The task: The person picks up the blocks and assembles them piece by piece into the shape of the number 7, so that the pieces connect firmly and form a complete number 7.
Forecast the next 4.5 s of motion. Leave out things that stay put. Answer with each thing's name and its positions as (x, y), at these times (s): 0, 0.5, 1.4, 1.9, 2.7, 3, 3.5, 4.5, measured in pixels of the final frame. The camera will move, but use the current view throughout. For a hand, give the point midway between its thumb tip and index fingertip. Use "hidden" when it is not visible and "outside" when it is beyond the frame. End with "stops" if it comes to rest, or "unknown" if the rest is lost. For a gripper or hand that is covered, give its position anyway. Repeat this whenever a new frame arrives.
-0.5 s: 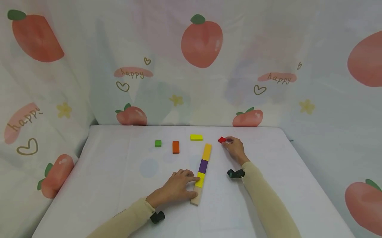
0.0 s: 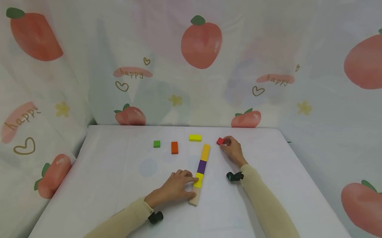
small red block: (220, 141) (222, 142) (218, 139) (216, 140) (211, 140) (209, 141) stops
right hand: (229, 142) (231, 142) (226, 138) (225, 138) (220, 139) (218, 139) stops

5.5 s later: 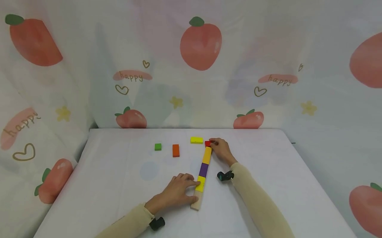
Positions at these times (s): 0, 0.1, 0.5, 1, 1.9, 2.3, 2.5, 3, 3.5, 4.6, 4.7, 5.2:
left hand: (207, 190) (207, 190) (206, 190) (206, 190) (206, 191) (207, 191) (206, 191) (206, 191) (206, 191) (195, 165) (194, 161) (195, 148)

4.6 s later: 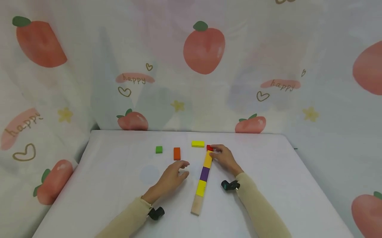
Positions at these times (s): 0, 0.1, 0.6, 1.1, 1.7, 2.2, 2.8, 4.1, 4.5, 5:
left hand: (196, 168) (195, 164) (197, 152) (199, 144) (200, 142) (201, 143) (199, 144) (201, 146) stops

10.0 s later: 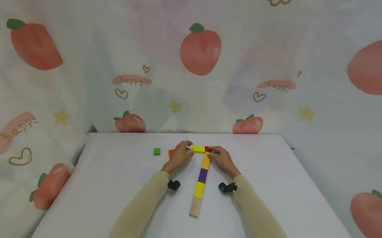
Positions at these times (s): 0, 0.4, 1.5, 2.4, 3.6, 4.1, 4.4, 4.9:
left hand: (200, 148) (196, 146) (182, 152) (176, 153) (179, 158) (180, 160) (180, 158) (181, 155)

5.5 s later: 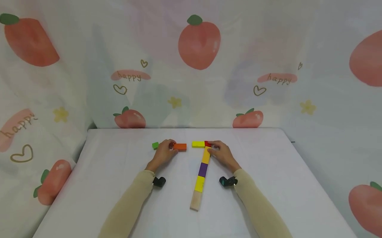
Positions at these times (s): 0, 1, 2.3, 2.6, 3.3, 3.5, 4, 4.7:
left hand: (184, 147) (187, 144) (190, 145) (190, 145) (188, 145) (187, 145) (185, 144) (175, 142)

